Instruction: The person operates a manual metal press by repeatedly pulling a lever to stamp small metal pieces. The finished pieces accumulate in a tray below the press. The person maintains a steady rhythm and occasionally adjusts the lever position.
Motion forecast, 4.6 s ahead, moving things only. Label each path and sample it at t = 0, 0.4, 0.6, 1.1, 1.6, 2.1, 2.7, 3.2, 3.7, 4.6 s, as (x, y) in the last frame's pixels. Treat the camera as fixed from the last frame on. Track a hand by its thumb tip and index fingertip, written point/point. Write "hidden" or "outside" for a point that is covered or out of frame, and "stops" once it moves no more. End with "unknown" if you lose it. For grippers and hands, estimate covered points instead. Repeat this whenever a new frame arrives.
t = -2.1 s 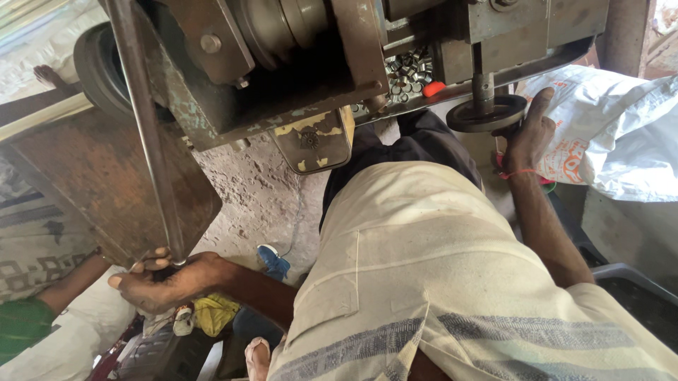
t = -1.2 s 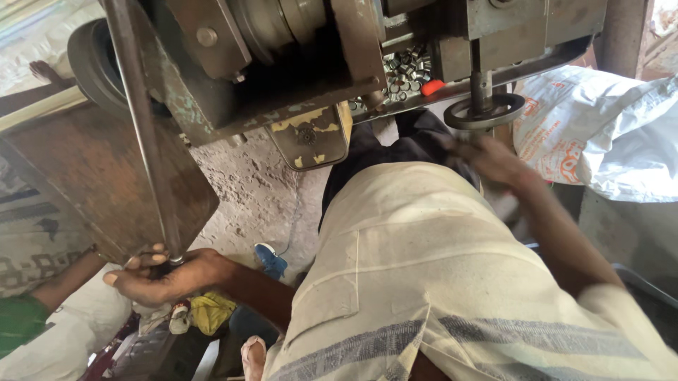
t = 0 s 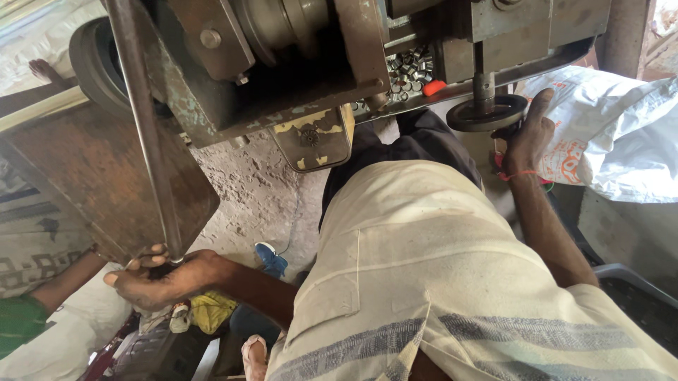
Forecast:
left hand: (115, 293)/(145, 263) (109, 287)/(147, 266) (111, 288)/(144, 264) (136, 291)/(129, 269) (121, 287)/(145, 265) (123, 286)/(145, 266) (117, 296)/(143, 264) (151, 285)/(125, 273) (121, 292)/(154, 267) (129, 283)/(152, 263)
right hand: (551, 97)/(506, 113) (520, 114)/(496, 133) (450, 137)/(449, 134) (472, 131)/(473, 123) (496, 121)/(492, 108) (553, 99)/(509, 114) (448, 132)/(450, 131) (467, 129)/(464, 126) (493, 122)/(486, 119) (548, 101)/(517, 133)

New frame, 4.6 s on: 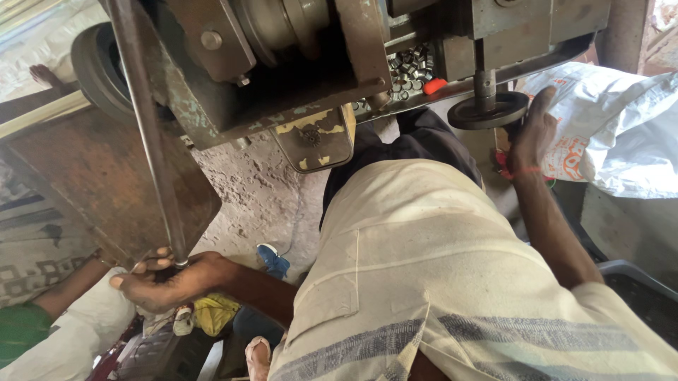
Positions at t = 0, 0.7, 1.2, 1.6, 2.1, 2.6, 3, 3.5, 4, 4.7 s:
left hand: (132, 284)/(154, 264) (132, 293)/(126, 267) (116, 289)/(154, 268) (113, 290)/(151, 268) (125, 297)/(155, 270) (118, 287)/(153, 267) (151, 274)/(126, 273) (113, 290)/(152, 269) (116, 288)/(151, 264) (120, 293)/(149, 268)
right hand: (551, 98)/(519, 131) (462, 138)/(458, 132) (491, 127)/(481, 126) (512, 111)/(486, 121) (549, 96)/(518, 127) (501, 127)/(490, 126) (477, 125)/(471, 116) (466, 119)/(472, 108) (551, 84)/(512, 110) (504, 123)/(495, 123)

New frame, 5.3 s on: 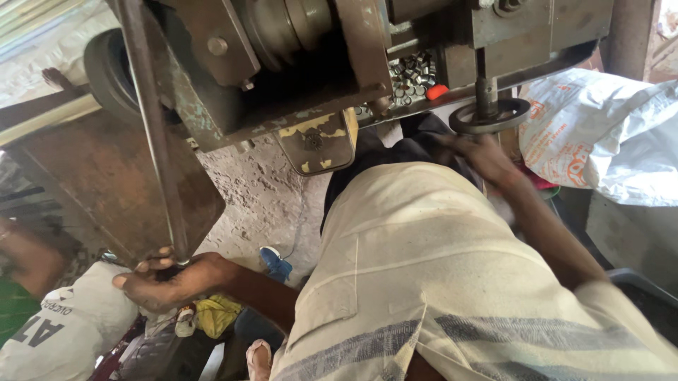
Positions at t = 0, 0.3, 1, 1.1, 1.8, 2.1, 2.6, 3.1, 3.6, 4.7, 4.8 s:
left hand: (119, 288)/(155, 266) (114, 289)/(148, 268) (122, 287)/(156, 265) (123, 287)/(158, 266) (136, 292)/(150, 268) (133, 285)/(157, 265) (113, 286)/(152, 265) stops
right hand: (462, 141)/(458, 138) (475, 124)/(474, 122) (554, 96)/(520, 124) (509, 114)/(492, 119) (474, 126)/(471, 117) (474, 150)/(469, 141) (525, 107)/(492, 115) (561, 91)/(514, 118) (503, 120)/(496, 128) (511, 110)/(485, 122) (541, 105)/(504, 116)

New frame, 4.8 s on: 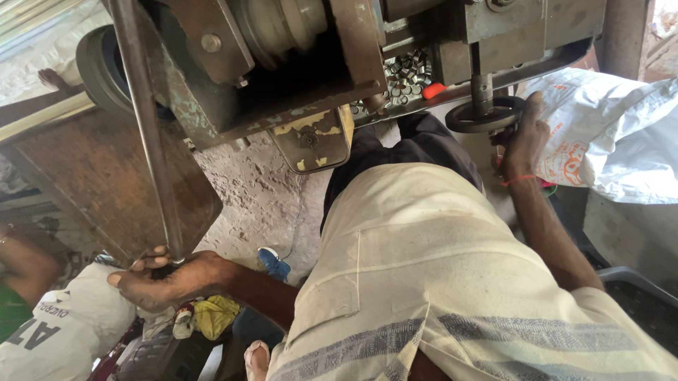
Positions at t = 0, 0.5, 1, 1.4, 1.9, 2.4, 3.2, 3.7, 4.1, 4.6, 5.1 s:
right hand: (538, 105)/(502, 116) (539, 103)/(504, 119) (495, 139)/(484, 141) (474, 126)/(475, 120) (459, 128)/(460, 122) (552, 89)/(509, 113) (486, 143)/(475, 145) (457, 134)/(457, 129) (469, 127)/(464, 124) (556, 84)/(509, 105) (460, 130)/(461, 134)

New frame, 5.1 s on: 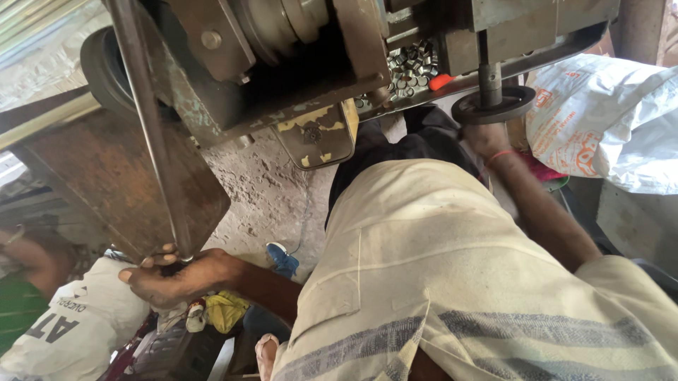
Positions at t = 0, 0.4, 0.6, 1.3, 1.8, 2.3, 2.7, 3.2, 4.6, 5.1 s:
long metal lever: (153, 130) (153, 132) (154, 131) (151, 128) (152, 133) (145, 144) (164, 151) (160, 149) (157, 144) (160, 138)
left hand: (127, 283)/(152, 262) (130, 284)/(156, 265) (135, 284)/(162, 263) (121, 280)/(157, 261) (127, 289)/(153, 261) (125, 292)/(142, 262) (165, 269)/(133, 279) (141, 285)/(157, 258) (155, 261)/(142, 262) (169, 261)/(146, 274)
right hand: (464, 126)/(465, 130) (472, 131)/(469, 124) (484, 119)/(480, 110) (526, 97)/(496, 111) (565, 79)/(519, 108) (485, 116)/(478, 119) (468, 121)/(463, 110) (492, 117)/(489, 105) (506, 112)/(500, 111) (478, 116)/(476, 109)

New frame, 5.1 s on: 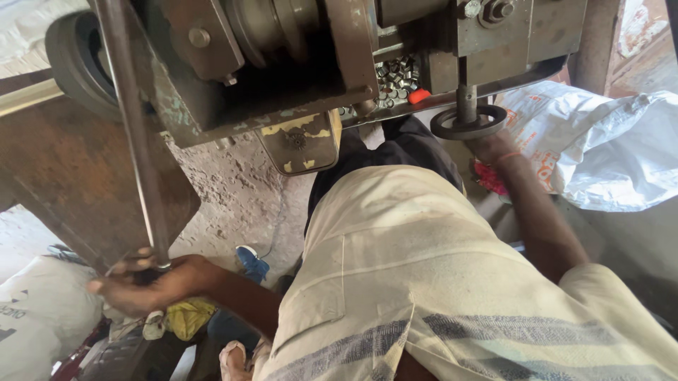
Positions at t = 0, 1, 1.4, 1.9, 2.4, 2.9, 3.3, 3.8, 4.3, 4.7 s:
left hand: (138, 269)/(109, 283) (95, 294)/(125, 267) (95, 292)/(121, 266) (92, 293)/(118, 271) (87, 294)/(125, 267) (105, 307)/(135, 274) (93, 300)/(126, 268) (119, 271)/(104, 270) (108, 294)/(125, 266) (79, 292)/(122, 269)
right hand: (453, 131)/(451, 124) (524, 103)/(485, 115) (447, 135)/(447, 139) (454, 155)/(447, 147) (465, 139)/(467, 132) (511, 118)/(478, 122) (533, 101)/(499, 132) (470, 134)/(473, 136) (453, 133)/(455, 128) (459, 131)/(457, 121)

